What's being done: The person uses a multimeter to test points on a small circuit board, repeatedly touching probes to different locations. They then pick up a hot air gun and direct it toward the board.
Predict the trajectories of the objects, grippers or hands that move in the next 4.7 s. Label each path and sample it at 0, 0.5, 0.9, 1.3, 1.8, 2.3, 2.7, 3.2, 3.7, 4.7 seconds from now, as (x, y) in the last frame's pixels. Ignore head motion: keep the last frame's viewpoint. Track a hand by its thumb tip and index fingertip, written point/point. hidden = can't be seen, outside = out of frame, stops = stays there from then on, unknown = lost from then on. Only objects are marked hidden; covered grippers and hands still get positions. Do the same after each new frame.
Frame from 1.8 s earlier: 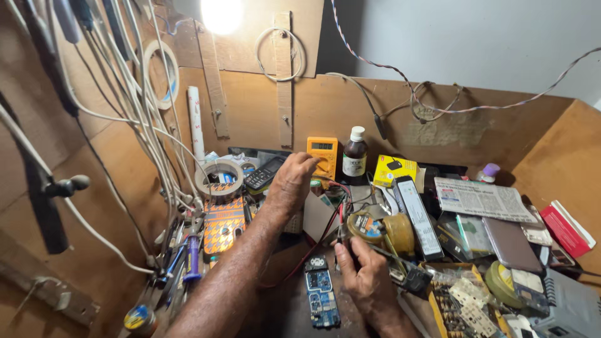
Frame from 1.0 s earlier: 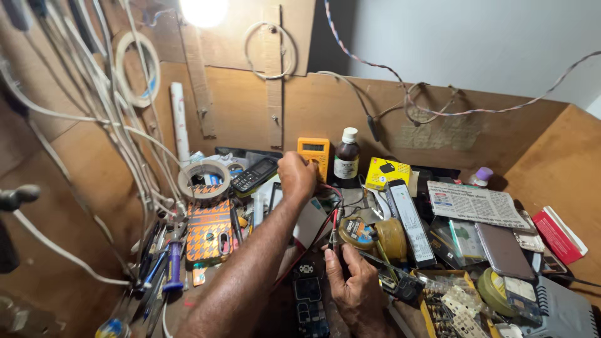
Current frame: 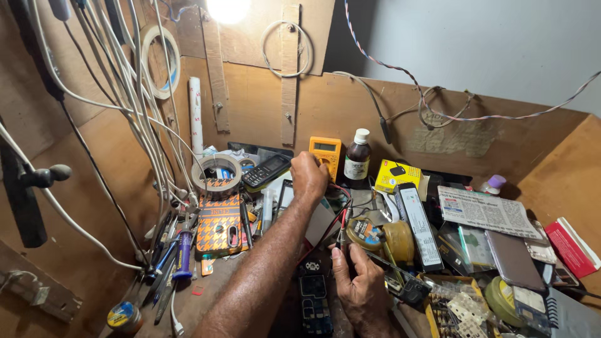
red multimeter probe: (343, 226) (342, 226) (337, 228) (281, 292) (218, 318) (247, 251) (252, 255) (261, 274) (269, 284) (271, 288)
black multimeter probe: (345, 240) (345, 240) (341, 245) (269, 277) (185, 310) (262, 259) (336, 268) (349, 276) (349, 285) (342, 292)
left hand: (323, 165)/(318, 165) (317, 165)/(318, 166) (296, 240)/(308, 239) (277, 271)/(279, 284) (183, 292)/(216, 289) (259, 253)/(257, 240) (256, 258)/(256, 248) (264, 270)/(261, 263) (273, 284)/(270, 274) (277, 288)/(274, 279)
right hand: (335, 249)/(340, 259) (335, 249)/(340, 259) (327, 255)/(333, 263) (273, 322)/(276, 295) (296, 268)/(293, 266) (261, 269)/(262, 262) (326, 291)/(324, 273) (330, 292)/(330, 282) (330, 301)/(331, 298) (326, 306)/(327, 302)

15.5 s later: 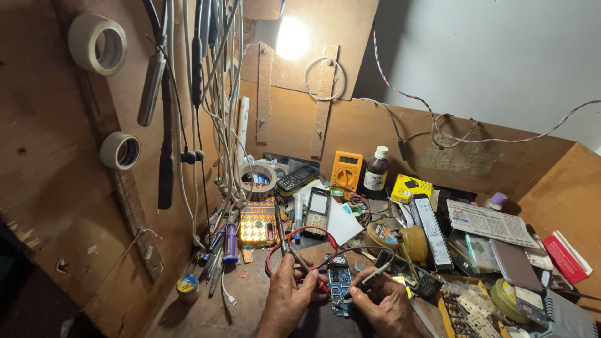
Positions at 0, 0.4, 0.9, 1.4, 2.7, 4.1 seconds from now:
red multimeter probe: (309, 272) (305, 259) (317, 243) (271, 224) (267, 241) (267, 241)
black multimeter probe: (369, 278) (372, 264) (327, 247) (283, 239) stops
left hand: (314, 270)/(312, 266) (312, 261)/(310, 253) (330, 251)/(325, 256) (281, 189)/(263, 169) (320, 303)/(313, 261) (278, 335)/(274, 322)
right hand: (354, 291)/(356, 289) (356, 277)/(354, 257) (334, 273)/(329, 252) (366, 285)/(370, 270) (384, 300)/(391, 270) (376, 286)/(383, 260)

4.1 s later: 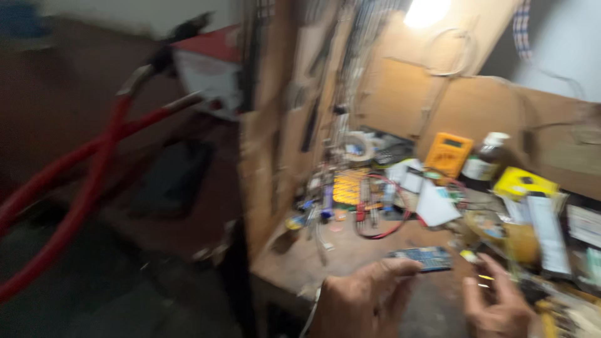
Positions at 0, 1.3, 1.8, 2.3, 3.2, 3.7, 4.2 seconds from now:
hot air gun with red hose: (169, 52) (166, 52) outside (233, 10) outside (290, 100) (490, 251)
left hand: (410, 276)/(405, 266) (150, 79)/(147, 82) (196, 43)/(182, 63) (237, 87)/(218, 64) (154, 57)/(138, 67) (155, 215)/(140, 214) (456, 288)/(441, 255)

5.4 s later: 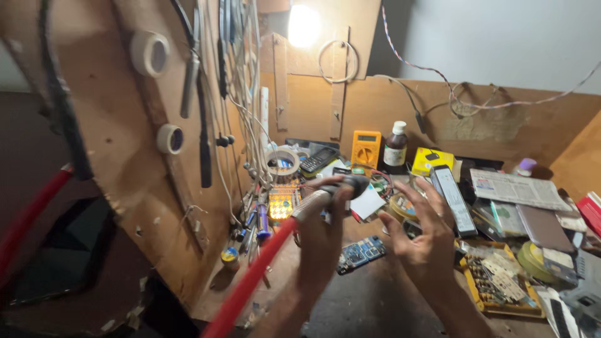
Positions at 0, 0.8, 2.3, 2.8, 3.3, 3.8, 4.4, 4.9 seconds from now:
hot air gun with red hose: (338, 190) (328, 200) (339, 203) (339, 201) (341, 197) (309, 216) stops
left hand: (346, 191)/(345, 192) (328, 191)/(329, 193) (343, 164)/(340, 189) (349, 162)/(343, 190) (350, 157)/(345, 185) (311, 173)/(299, 204) (311, 177)/(303, 206) (309, 179)/(304, 207)
right hand: (378, 220)/(395, 186) (382, 244)/(392, 226) (352, 256)/(375, 243) (385, 244)/(388, 238) (382, 245)/(386, 240) (359, 260)/(381, 245) (366, 253)/(378, 252) (349, 255)/(360, 233)

